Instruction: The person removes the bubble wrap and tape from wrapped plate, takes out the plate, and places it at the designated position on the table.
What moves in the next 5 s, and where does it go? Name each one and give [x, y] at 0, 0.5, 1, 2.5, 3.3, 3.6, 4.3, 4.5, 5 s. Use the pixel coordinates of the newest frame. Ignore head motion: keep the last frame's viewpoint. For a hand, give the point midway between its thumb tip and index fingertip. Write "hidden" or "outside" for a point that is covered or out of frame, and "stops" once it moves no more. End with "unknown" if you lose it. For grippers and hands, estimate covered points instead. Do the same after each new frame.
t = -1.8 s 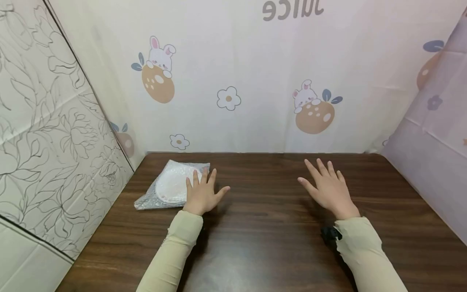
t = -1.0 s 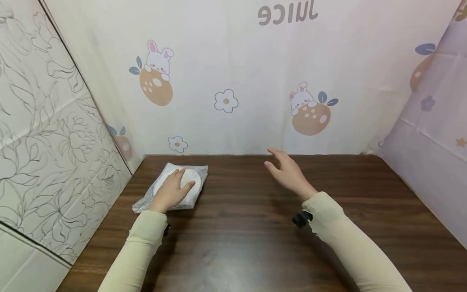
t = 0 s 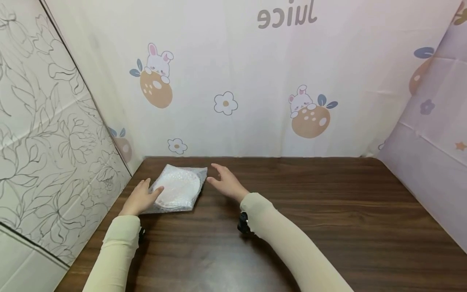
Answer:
white patterned plate: [177, 189] [177, 189] [176, 189] [198, 192] [212, 193] [217, 193] [229, 195] [234, 196] [243, 199]
bubble wrap sheet: [177, 190] [177, 190] [176, 190] [198, 192] [213, 193] [218, 194] [230, 196] [234, 197] [243, 200]
left hand: [162, 183] [161, 188] [163, 192] [184, 192] [199, 192] [204, 192] unknown
right hand: [215, 171] [208, 181] [204, 186] [230, 189] [245, 195] [250, 196] [263, 199] [268, 201] [278, 205]

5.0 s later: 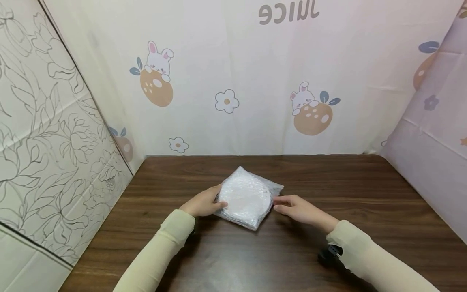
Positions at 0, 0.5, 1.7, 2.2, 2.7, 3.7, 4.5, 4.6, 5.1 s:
white patterned plate: [245, 198] [253, 201] [258, 204] stops
bubble wrap sheet: [246, 199] [253, 202] [258, 205] stops
left hand: [231, 194] [239, 195] [243, 197] [251, 203] stops
right hand: [280, 203] [289, 208] [297, 206] [291, 210] [287, 221] [289, 221] stops

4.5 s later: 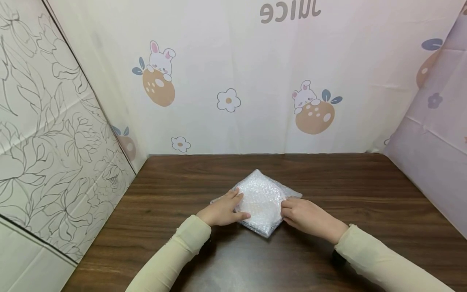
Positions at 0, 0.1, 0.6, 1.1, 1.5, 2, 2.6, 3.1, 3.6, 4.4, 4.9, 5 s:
right hand: [292, 220] [292, 221] [292, 220] [292, 217] [291, 214] [289, 212] [288, 210] [288, 202] [284, 196] [283, 195] [288, 199] [288, 199]

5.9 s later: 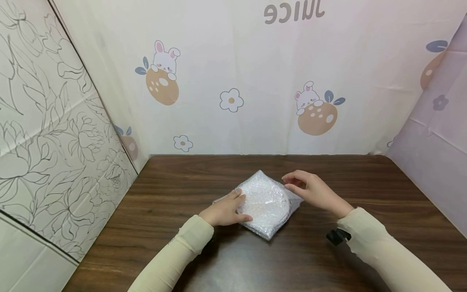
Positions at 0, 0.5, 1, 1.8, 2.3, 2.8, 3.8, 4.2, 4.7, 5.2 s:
bubble wrap sheet: [262, 204] [262, 204] [262, 204] [262, 204] [261, 203] [258, 202] [253, 197] [251, 195] stops
right hand: [292, 185] [292, 182] [290, 190] [289, 193] [287, 193] unknown

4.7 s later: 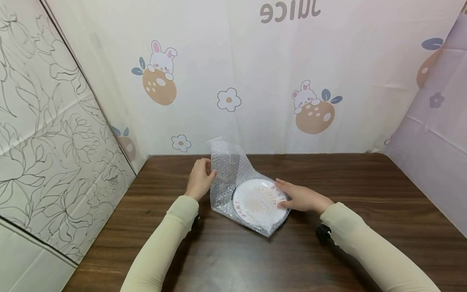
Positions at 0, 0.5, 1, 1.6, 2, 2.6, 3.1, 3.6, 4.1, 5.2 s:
bubble wrap sheet: [248, 194] [248, 194] [248, 195] [249, 194] [249, 194] [249, 194] [249, 194] [251, 194] [253, 193] [257, 189]
left hand: [221, 167] [229, 174] [231, 181] [229, 173] [242, 180] [251, 194] [253, 202] stops

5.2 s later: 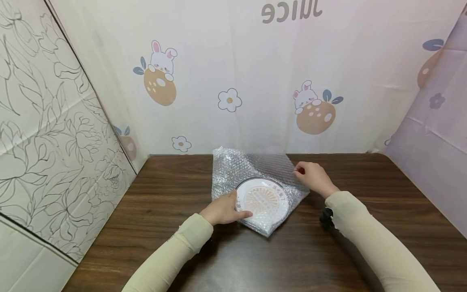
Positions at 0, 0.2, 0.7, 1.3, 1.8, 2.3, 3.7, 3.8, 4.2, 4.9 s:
right hand: [303, 174] [305, 175] [308, 179] [298, 161] [285, 180] [285, 183] [282, 194] stops

